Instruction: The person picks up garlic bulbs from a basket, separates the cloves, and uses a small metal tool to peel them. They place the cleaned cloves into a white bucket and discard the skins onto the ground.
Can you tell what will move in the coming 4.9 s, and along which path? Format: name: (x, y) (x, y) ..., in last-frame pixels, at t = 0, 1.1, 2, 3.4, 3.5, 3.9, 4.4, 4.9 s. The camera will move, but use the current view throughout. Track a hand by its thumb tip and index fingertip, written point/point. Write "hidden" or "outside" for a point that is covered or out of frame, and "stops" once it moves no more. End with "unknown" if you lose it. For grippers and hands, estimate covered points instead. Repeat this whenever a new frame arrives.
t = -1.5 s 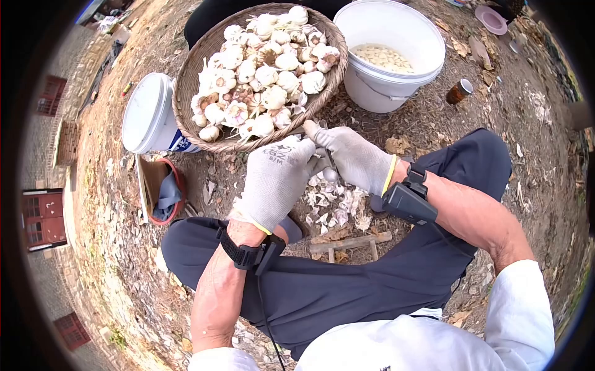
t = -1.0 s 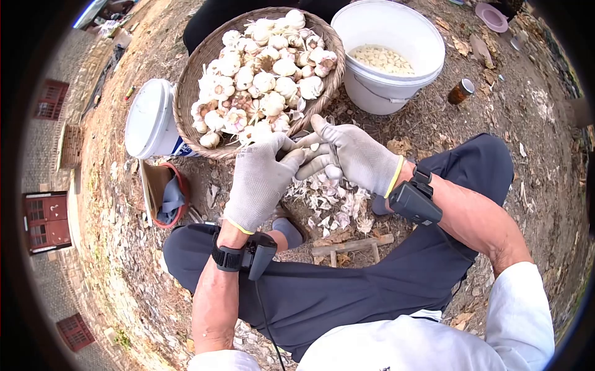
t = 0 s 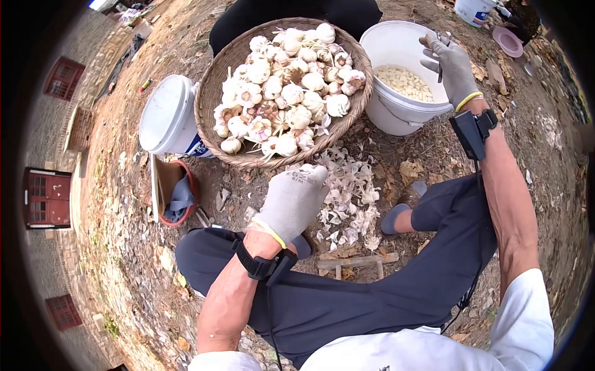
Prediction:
small metal peeling knife: (442, 63) (371, 92) hidden hidden hidden hidden hidden hidden
white garlic bulb with stem: (286, 145) (289, 143) (320, 131) (326, 145) (322, 142) (319, 142) (310, 167) (311, 173)
small white garlic clove: hidden hidden hidden hidden hidden (339, 131) (332, 148) (331, 157)
left hand: (325, 188)/(317, 181) (278, 147)/(268, 149) (325, 149)/(308, 124) (332, 158)/(321, 139) (327, 152)/(322, 135) (309, 138)/(322, 123) (318, 159)/(321, 150) (323, 154)/(323, 146)
right hand: (429, 33)/(422, 35) (347, 101)/(354, 104) (332, 139)/(337, 127) (335, 124)/(335, 135) (338, 122)/(337, 132) (343, 116)/(335, 124) (330, 137)/(318, 138) (327, 141)/(326, 153)

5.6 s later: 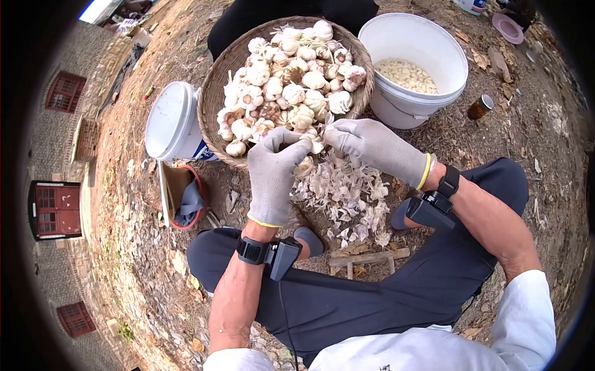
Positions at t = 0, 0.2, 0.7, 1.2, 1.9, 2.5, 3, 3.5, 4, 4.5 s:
small metal peeling knife: hidden (331, 141) (331, 150) (329, 161) (337, 149) (345, 138) (342, 140) (341, 139) hidden hidden
white garlic bulb with stem: (303, 166) (301, 166) hidden hidden (311, 180) (312, 175) (312, 177) stops
small white garlic clove: (315, 144) (313, 146) (316, 154) (319, 164) (326, 153) (328, 152) (330, 156) (326, 152) (331, 153) (348, 127)
left hand: (307, 143)/(307, 145) (304, 143)/(304, 146) (307, 151)/(306, 153) (310, 160)/(311, 160) (324, 162)/(324, 160) (323, 152)/(322, 149) (321, 154)/(319, 157) (318, 147)/(322, 156) (315, 145)/(322, 152) (316, 152)/(314, 158)
right hand: (326, 143)/(332, 144) (329, 152)/(334, 145) (333, 161)/(335, 148) (336, 166)/(339, 162) (338, 152)/(336, 141) (336, 154)/(336, 156) (335, 162)/(338, 160) (333, 158)/(330, 153) (339, 155)/(329, 150) (349, 127)/(336, 126)

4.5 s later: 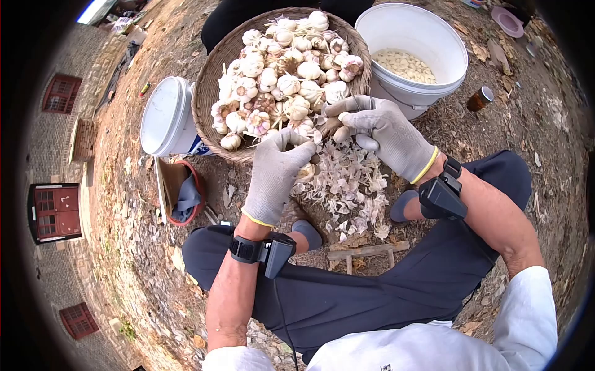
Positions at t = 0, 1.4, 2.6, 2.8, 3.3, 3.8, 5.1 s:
white garlic bulb with stem: (305, 172) (304, 165) hidden hidden hidden (292, 144) (272, 142)
plump cream garlic clove: hidden hidden hidden hidden hidden (328, 136) (305, 131)
left hand: (312, 143)/(310, 149) (286, 119)/(317, 157) (317, 130)/(321, 144) (315, 127)/(320, 138) (328, 133)/(326, 133) (317, 136)/(319, 126) (292, 130)/(289, 130)
right hand: (346, 117)/(332, 116) (330, 137)/(325, 138) (314, 158)/(327, 161) (313, 153)/(322, 158) (321, 133)/(324, 147) (327, 113)/(334, 146) (320, 137)/(326, 159)

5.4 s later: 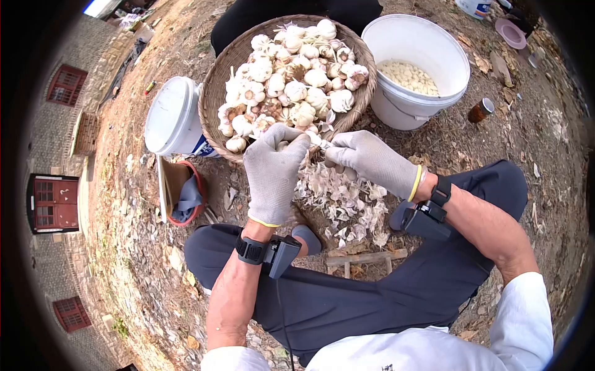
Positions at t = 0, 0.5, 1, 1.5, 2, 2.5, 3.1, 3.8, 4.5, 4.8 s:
small metal peeling knife: hidden hidden hidden (334, 146) (336, 134) (337, 135) (366, 134) stops
white garlic bulb with stem: (283, 147) (282, 148) (295, 162) (298, 162) (305, 169) (299, 160) (305, 160) (297, 158) (309, 165) (310, 168)
plump cream garlic clove: (315, 139) (317, 144) (316, 142) (315, 142) (319, 146) (320, 146) (330, 154) (328, 144) (333, 135) (335, 132)
left hand: (304, 139)/(301, 139) (305, 144)/(304, 142) (299, 138)/(303, 138) (301, 138)/(308, 138) (310, 143)/(313, 149) (316, 145)/(310, 151) (323, 153)/(320, 143) (319, 151)/(316, 146) (325, 156)/(322, 152) (316, 162)/(311, 162)
right hand: (327, 154)/(335, 165) (329, 156)/(324, 160) (330, 153)/(324, 167) (329, 160)/(336, 165) (327, 146)/(345, 147) (324, 147)/(332, 152) (343, 127)/(344, 136) (338, 138)/(330, 141) (345, 130)/(338, 136) (348, 124)/(340, 135)

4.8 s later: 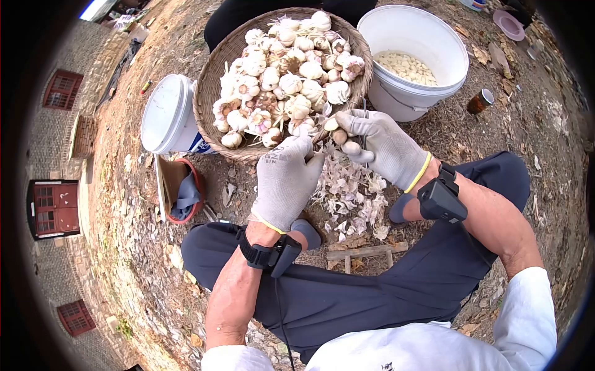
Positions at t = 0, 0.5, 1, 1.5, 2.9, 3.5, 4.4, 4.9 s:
small metal peeling knife: (364, 125) (355, 121) (344, 118) (355, 116) (346, 118) (330, 138) (328, 146) (330, 145)
plump cream garlic clove: (331, 123) (327, 143) (328, 146) (328, 146) (319, 140) (309, 136) (314, 146) (319, 149)
left hand: (312, 155)/(307, 155) (317, 138)/(320, 130) (322, 150)/(319, 128) (320, 147)/(322, 130) (311, 141)/(310, 133) (301, 140)/(299, 132) (311, 154)/(306, 147) (313, 158)/(307, 150)
right hand: (343, 115)/(336, 126) (329, 130)/(329, 140) (327, 132)/(332, 141) (328, 138)/(331, 139) (332, 134)/(333, 134) (323, 149)/(333, 143) (327, 157)/(336, 143) (326, 155)/(335, 148)

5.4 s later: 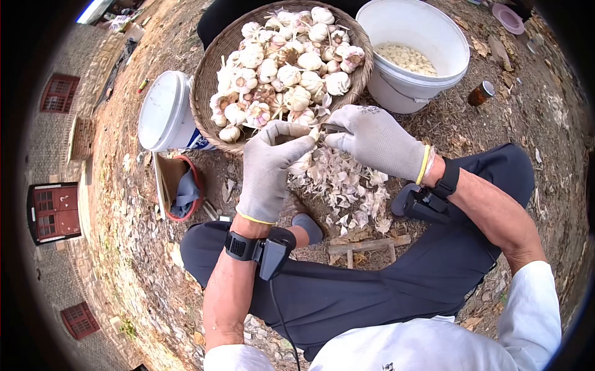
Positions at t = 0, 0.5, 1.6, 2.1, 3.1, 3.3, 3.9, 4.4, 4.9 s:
small metal peeling knife: (333, 128) (330, 136) (336, 129) (333, 131) (334, 136) (335, 131) (334, 138) (334, 143) (338, 139)
plump cream garlic clove: (314, 134) (317, 137) (314, 136) (317, 135) (322, 142) (314, 138) (320, 142) stops
left hand: (309, 139)/(305, 132) (315, 144)/(309, 138) (305, 138)/(307, 128) (311, 139)/(309, 128) (316, 146)/(313, 137) (309, 141)/(307, 135) (316, 149)/(311, 142) (319, 156)/(314, 150) (316, 151)/(312, 144)
right hand: (327, 138)/(334, 126) (331, 147)/(340, 132) (331, 140)/(335, 129) (328, 146)/(332, 126) (332, 142)/(338, 137) (332, 142)/(335, 130) (333, 151)/(336, 134) (335, 151)/(338, 144) (334, 149)/(338, 140)

